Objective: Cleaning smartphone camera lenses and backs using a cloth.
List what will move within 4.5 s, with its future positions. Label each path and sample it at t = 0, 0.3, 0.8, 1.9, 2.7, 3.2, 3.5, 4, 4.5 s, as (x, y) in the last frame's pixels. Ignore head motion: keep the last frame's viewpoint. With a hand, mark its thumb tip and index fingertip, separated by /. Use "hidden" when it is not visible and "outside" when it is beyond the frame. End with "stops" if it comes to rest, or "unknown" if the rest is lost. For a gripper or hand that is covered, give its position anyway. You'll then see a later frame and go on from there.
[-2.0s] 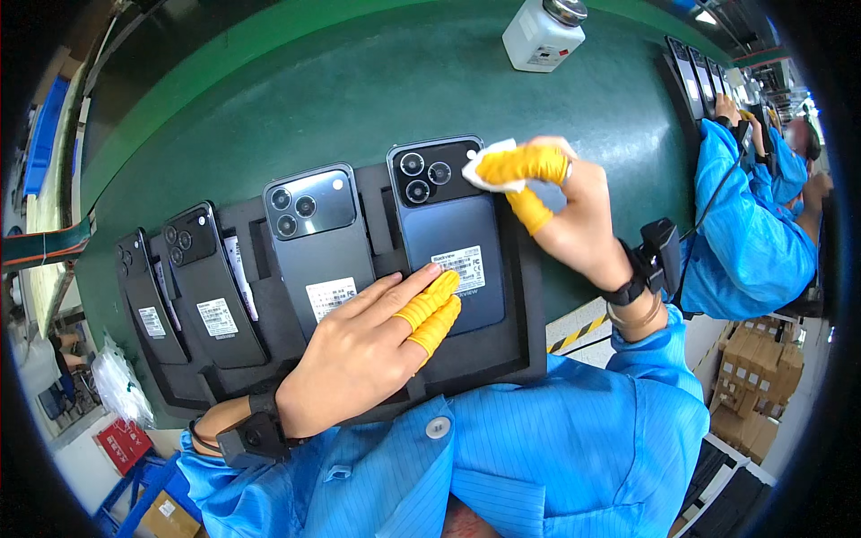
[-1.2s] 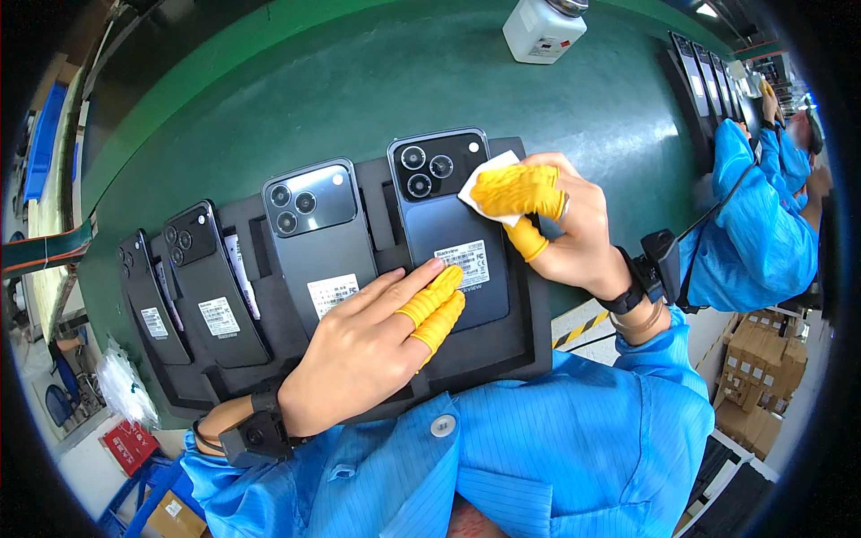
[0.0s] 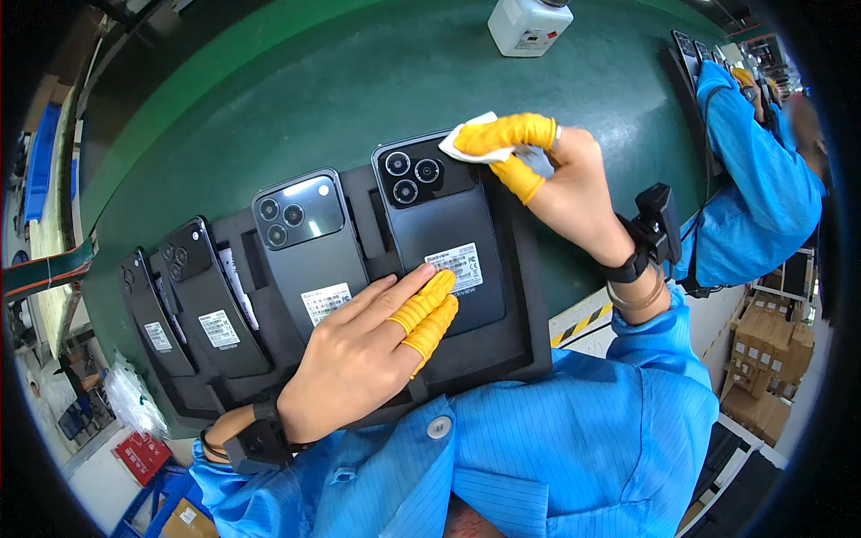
white cleaning cloth: (471, 141) (495, 201) (429, 200) (466, 201) (461, 187) (507, 123) (465, 138) (490, 191) (428, 149)
right hand: (488, 159)/(472, 144) (513, 198)/(492, 185) (455, 233)/(447, 224) (485, 231)/(474, 228) (480, 207)/(463, 204) (518, 129)/(502, 114) (480, 156)/(460, 137) (506, 209)/(488, 195) (443, 170)/(422, 160)

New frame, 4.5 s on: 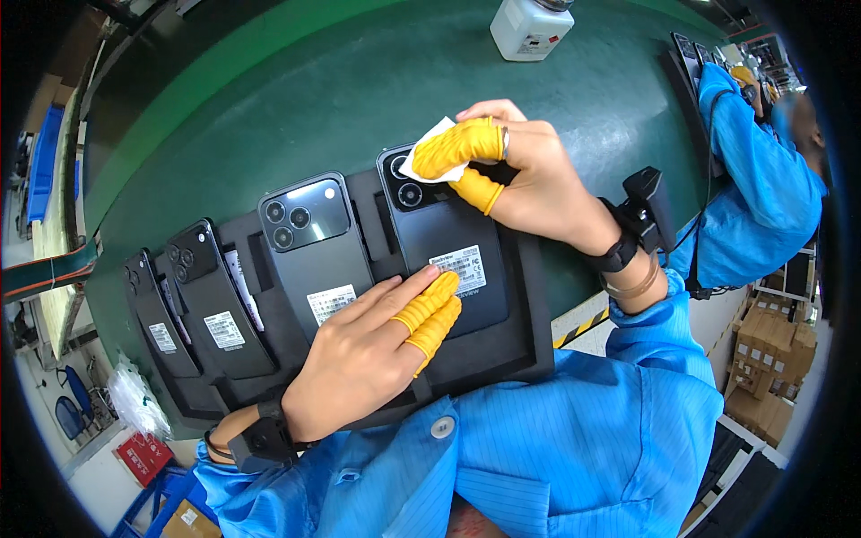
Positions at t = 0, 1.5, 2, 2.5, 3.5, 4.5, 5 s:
white cleaning cloth: (432, 152) (446, 141) (495, 205) (409, 136) (404, 179) (455, 207) (429, 162)
right hand: (446, 173)/(426, 162) (462, 152)/(442, 140) (516, 212)/(496, 202) (426, 150)/(408, 137) (428, 187)/(408, 178) (475, 220)/(458, 219) (448, 190)/(431, 178)

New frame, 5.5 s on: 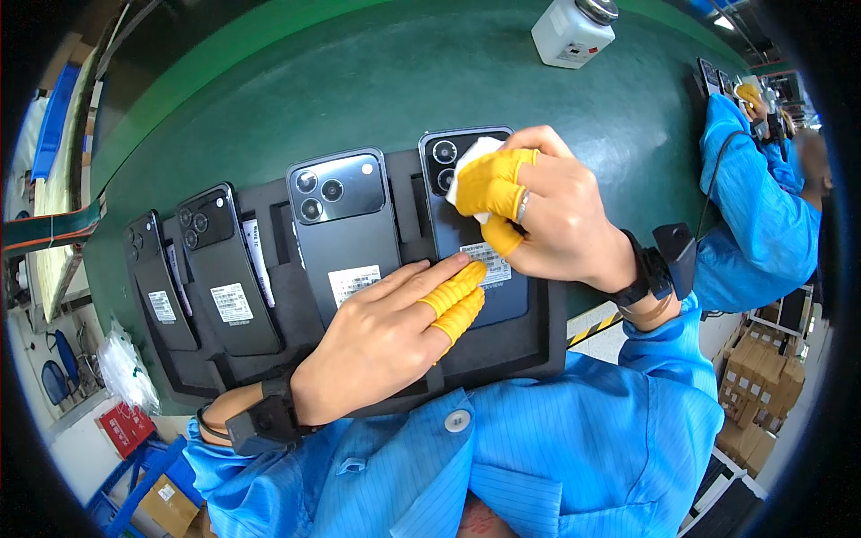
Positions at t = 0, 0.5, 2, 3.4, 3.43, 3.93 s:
white cleaning cloth: (472, 172) (510, 134) (449, 189) (505, 167) (506, 165) (465, 152)
right hand: (498, 211)/(479, 202) (525, 141)/(511, 130) (474, 218)/(470, 212) (525, 185)/(508, 182) (525, 182)/(509, 177) (486, 180)/(469, 173)

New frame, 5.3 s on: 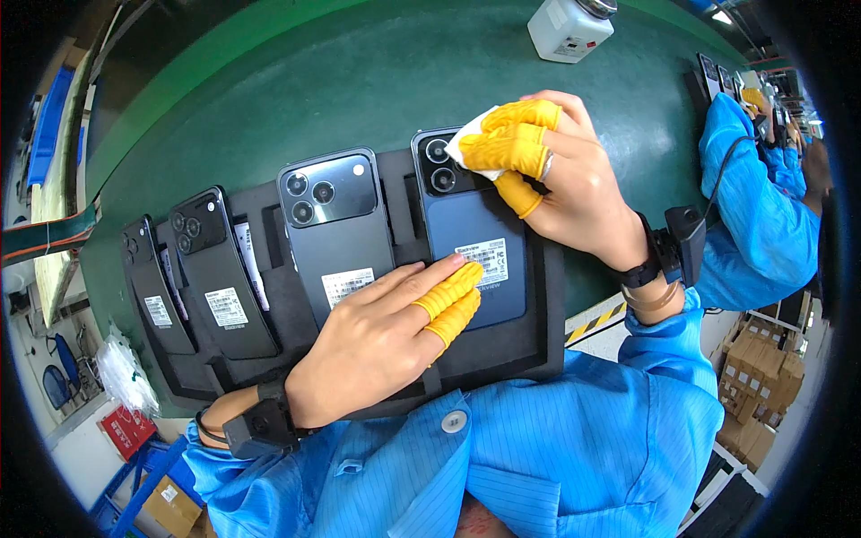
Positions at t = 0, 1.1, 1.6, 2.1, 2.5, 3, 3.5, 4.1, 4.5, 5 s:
white cleaning cloth: (475, 143) (500, 135) (521, 209) (585, 150) (483, 133) (516, 209) (558, 165) (408, 71) (398, 134) (390, 187)
left hand: (437, 328)/(465, 299) (439, 327)/(466, 297) (437, 325)/(465, 299) (429, 394)/(461, 358) (428, 414)/(465, 354) (417, 411)/(452, 353) (438, 397)/(473, 361) (462, 371)/(484, 303) (420, 330)/(430, 291) (420, 338)/(426, 287)
right hand: (497, 173)/(479, 154) (517, 145)/(502, 133) (538, 214)/(525, 209) (599, 152)/(587, 125) (498, 148)/(482, 130) (529, 232)/(517, 226) (598, 151)/(563, 113) (419, 76)/(391, 51) (418, 139)/(394, 124) (457, 221)/(440, 208)

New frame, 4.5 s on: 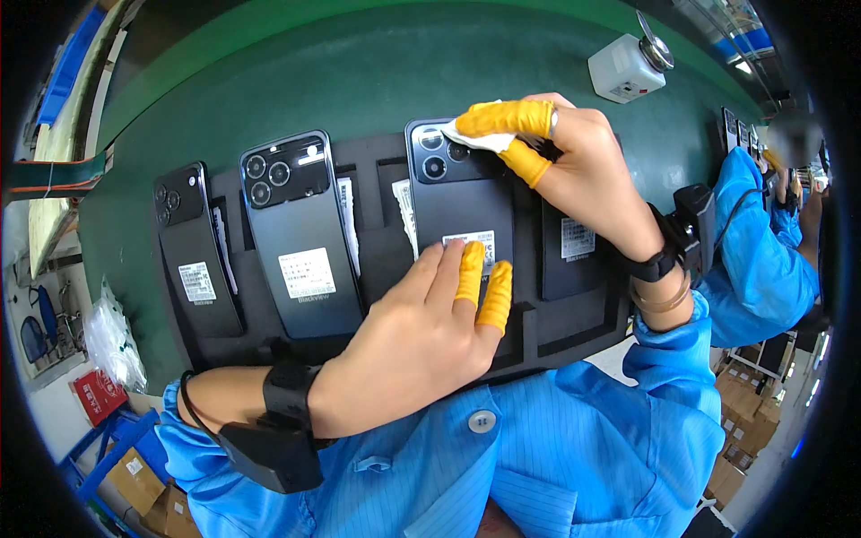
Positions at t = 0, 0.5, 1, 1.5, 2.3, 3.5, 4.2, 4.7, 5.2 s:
white cleaning cloth: (476, 136) (450, 186) (424, 156) (422, 135) (506, 102) (483, 176) (438, 161) (432, 129) (471, 160)
right hand: (493, 144)/(474, 125) (510, 228)/(498, 214) (465, 197)/(461, 184) (454, 159)/(437, 138) (524, 122)/(509, 91) (512, 215)/(513, 205) (485, 204)/(492, 198) (459, 150)/(444, 131) (498, 186)/(500, 178)

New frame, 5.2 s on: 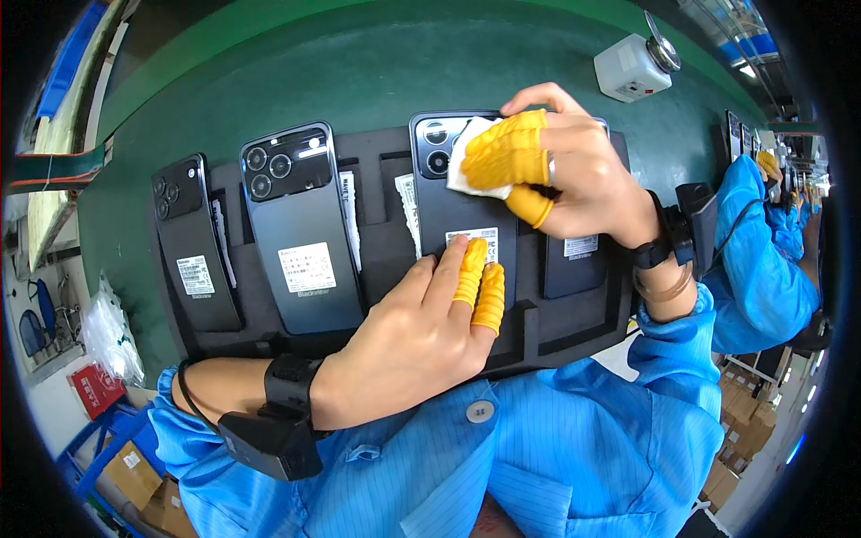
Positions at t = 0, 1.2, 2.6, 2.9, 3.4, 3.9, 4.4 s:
white cleaning cloth: (475, 159) (532, 147) (447, 165) (468, 178) (537, 176) (498, 137) (398, 136)
left hand: (455, 325)/(472, 284) (451, 324)/(473, 282) (453, 319)/(476, 277) (448, 321)/(471, 278) (446, 386)/(468, 351) (518, 364)/(534, 332) (412, 353)/(424, 293)
right hand: (502, 185)/(504, 178) (546, 158)/(527, 144) (474, 193)/(460, 182) (487, 204)/(477, 194) (552, 154)/(525, 127) (502, 129)/(476, 90) (411, 133)/(393, 120)

